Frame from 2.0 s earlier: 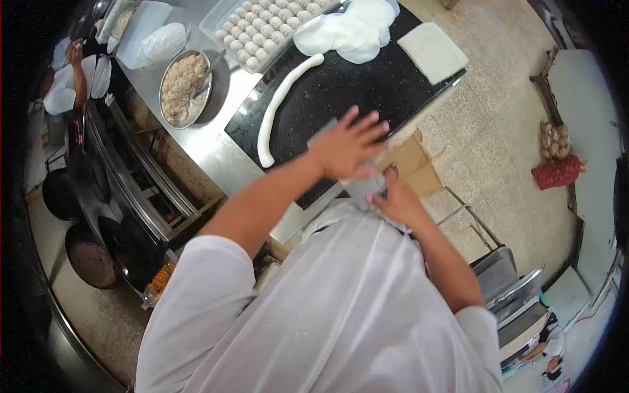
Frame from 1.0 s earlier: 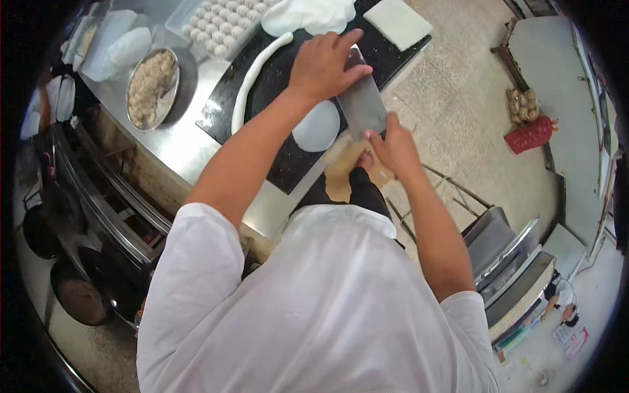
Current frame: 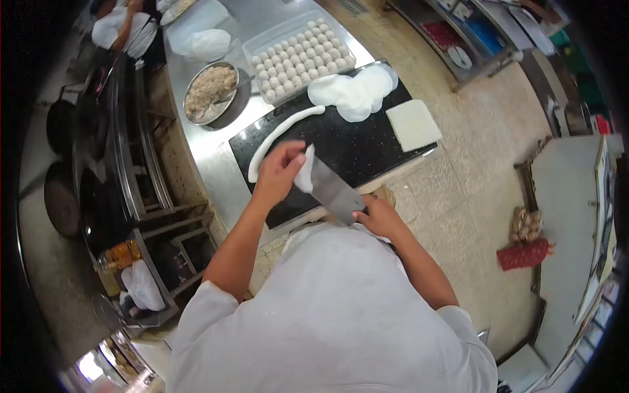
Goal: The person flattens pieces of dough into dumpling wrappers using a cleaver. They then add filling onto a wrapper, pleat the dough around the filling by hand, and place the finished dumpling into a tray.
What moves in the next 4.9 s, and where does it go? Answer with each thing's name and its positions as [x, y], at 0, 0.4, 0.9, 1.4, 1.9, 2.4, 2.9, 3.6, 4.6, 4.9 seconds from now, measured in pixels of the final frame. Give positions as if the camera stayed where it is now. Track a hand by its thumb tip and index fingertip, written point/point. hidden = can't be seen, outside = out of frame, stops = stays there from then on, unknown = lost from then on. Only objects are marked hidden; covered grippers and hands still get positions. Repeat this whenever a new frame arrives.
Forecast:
steel cleaver: [332, 192] [391, 159] [422, 118] [412, 130] [413, 146] [339, 186] [375, 202] [428, 142] stops
long dough roll: [276, 132] [276, 132] [285, 147] [242, 179] [276, 135] [271, 143] [292, 139] [286, 137] [280, 156] [276, 147]
round dough wrapper: [306, 172] [315, 98] [309, 111] stops
left hand: [303, 155]/[303, 143] [300, 90]/[291, 84] [287, 156]/[275, 153] [225, 156]/[231, 153] [271, 175]/[258, 166] [262, 184]/[255, 177] [340, 193]/[348, 166] [355, 172]/[354, 141] [312, 194]/[303, 179] [311, 172]/[301, 158]
right hand: [356, 212]/[360, 201] [408, 189]/[417, 188] [425, 146]/[424, 151] [415, 155]/[416, 161] [410, 173]/[412, 180] [341, 222]/[345, 224] [366, 234]/[368, 236] [426, 167]/[421, 171] [425, 168]/[421, 176] [427, 169]/[421, 177]

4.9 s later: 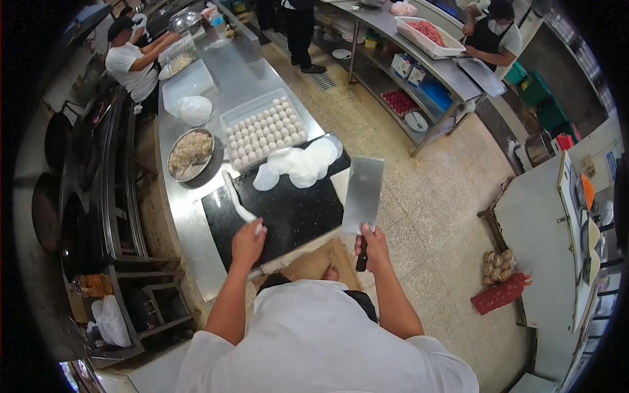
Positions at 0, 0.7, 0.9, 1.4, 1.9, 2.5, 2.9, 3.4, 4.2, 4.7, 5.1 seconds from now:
steel cleaver: [363, 196] [272, 243] [221, 243] [247, 266] [375, 207] [273, 273] [273, 277] [276, 278] [287, 247] [295, 245] [282, 287]
round dough wrapper: hidden hidden hidden [215, 241] hidden hidden hidden [263, 246] [263, 246] [263, 246] [264, 251]
left hand: [266, 227]/[258, 215] [223, 234]/[219, 227] [216, 234]/[212, 226] [213, 238]/[207, 242] [283, 252]/[292, 231] [276, 268]/[292, 249] [273, 278]/[295, 265] [279, 279]/[299, 265] [297, 241]/[314, 221] [308, 235]/[322, 212] [267, 240]/[265, 231]
right hand: [364, 220]/[361, 228] [280, 271]/[283, 271] [238, 270]/[241, 269] [265, 292]/[270, 290] [358, 233]/[355, 237] [281, 278]/[291, 280] [278, 286]/[293, 269] [277, 281]/[295, 265] [285, 261]/[305, 253] [297, 259]/[318, 249] [285, 314]/[300, 308]

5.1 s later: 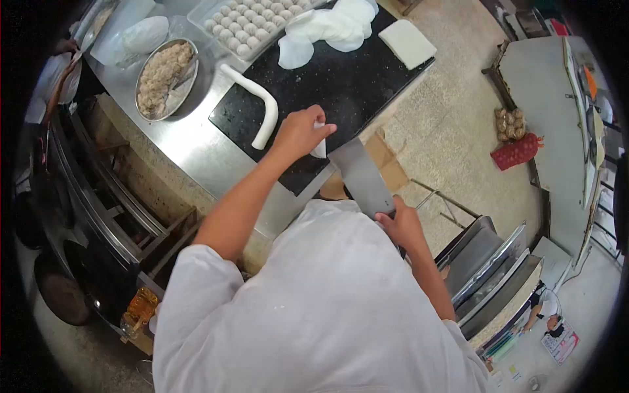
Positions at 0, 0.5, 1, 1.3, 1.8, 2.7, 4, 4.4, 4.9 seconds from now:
steel cleaver: [362, 179] [326, 143] [405, 91] [417, 47] [272, 155] [434, 46] [345, 155] [354, 120] [360, 119]
round dough wrapper: [319, 144] [310, 144] [292, 48] stops
left hand: [332, 127]/[321, 117] [314, 135]/[309, 122] [277, 51]/[254, 39] [265, 136]/[241, 133] [262, 145]/[252, 141] [360, 131]/[360, 101] [356, 148]/[372, 120] [365, 114]/[379, 85] [370, 110]/[381, 82]
right hand: [379, 210]/[390, 195] [353, 161]/[357, 147] [436, 118]/[437, 116] [420, 73]/[419, 77] [323, 174]/[323, 168] [431, 73]/[424, 79] [353, 171]/[364, 154] [361, 141]/[374, 126] [370, 135]/[382, 122]

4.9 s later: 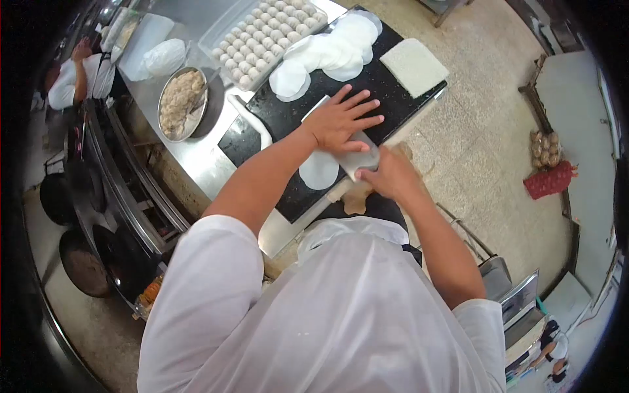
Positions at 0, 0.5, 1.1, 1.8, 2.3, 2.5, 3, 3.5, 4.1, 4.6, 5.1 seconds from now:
steel cleaver: [355, 155] [363, 153] [364, 159] [386, 135] [413, 88] [339, 141] [301, 187] [461, 87] [334, 188] [342, 183] [351, 176]
round dough wrapper: [318, 169] [318, 169] [313, 168] [286, 82] stops
round dough wrapper: hidden hidden hidden hidden hidden hidden [253, 178] hidden hidden [318, 179] [318, 179]
left hand: [365, 146]/[379, 115] [377, 139]/[390, 107] [314, 157]/[310, 144] [261, 86]/[257, 78] [273, 169]/[255, 165] [262, 169]/[254, 165] [256, 180]/[255, 174] [351, 166]/[352, 134] [347, 175]/[359, 143] [352, 183]/[374, 158] [365, 175]/[382, 148]
right hand: [363, 173]/[381, 158] [373, 170]/[392, 148] [382, 200]/[395, 191] [418, 167]/[422, 155] [416, 117]/[416, 122] [363, 178]/[364, 176] [338, 209]/[341, 203] [445, 125]/[436, 125] [348, 192]/[358, 186] [353, 193]/[372, 178] [360, 200]/[379, 180]

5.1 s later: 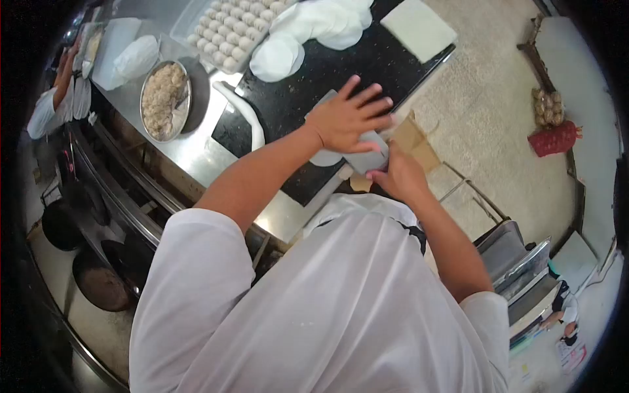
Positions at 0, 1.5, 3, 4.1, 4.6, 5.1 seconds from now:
steel cleaver: [360, 151] [366, 188] [411, 32] [394, 12] [402, 19] [408, 49]
long dough roll: [249, 114] [249, 114] [249, 114] [249, 114] [249, 114] [233, 111]
round dough wrapper: [326, 156] [326, 147] [258, 59] stops
left hand: [375, 149]/[390, 118] [338, 139]/[323, 131] [568, 359]/[560, 347] unknown
right hand: [371, 175]/[389, 152] [388, 224]/[400, 206] [425, 61]/[429, 65] [412, 38]/[421, 45] [420, 53]/[425, 60] [421, 82]/[423, 88]

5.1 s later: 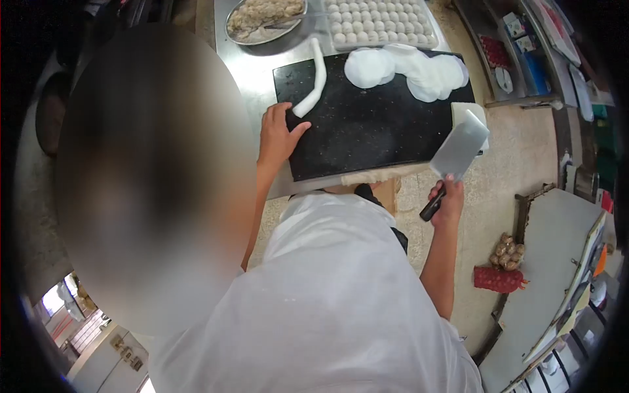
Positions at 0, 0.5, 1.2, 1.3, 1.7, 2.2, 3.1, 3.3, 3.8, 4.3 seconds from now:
steel cleaver: [459, 146] [304, 120] [487, 187] [497, 152] [359, 188] [351, 192] [377, 159] [362, 191] [364, 192] [373, 181]
left hand: [302, 115]/[288, 102] [299, 117]/[294, 107] [374, 164]/[389, 141] [381, 166]/[398, 143] [374, 172]/[394, 148] [360, 188]/[386, 177] [392, 161]/[418, 147] [374, 195]/[401, 183] [376, 195]/[404, 182] [400, 146]/[403, 122]
right hand: [450, 171]/[447, 175] [332, 163]/[336, 159] [472, 214]/[463, 212] [478, 171]/[468, 171] [370, 197]/[374, 200] [354, 205]/[369, 193] [371, 176]/[391, 172] [356, 205]/[380, 197] [358, 208]/[377, 200] [360, 211]/[380, 203]

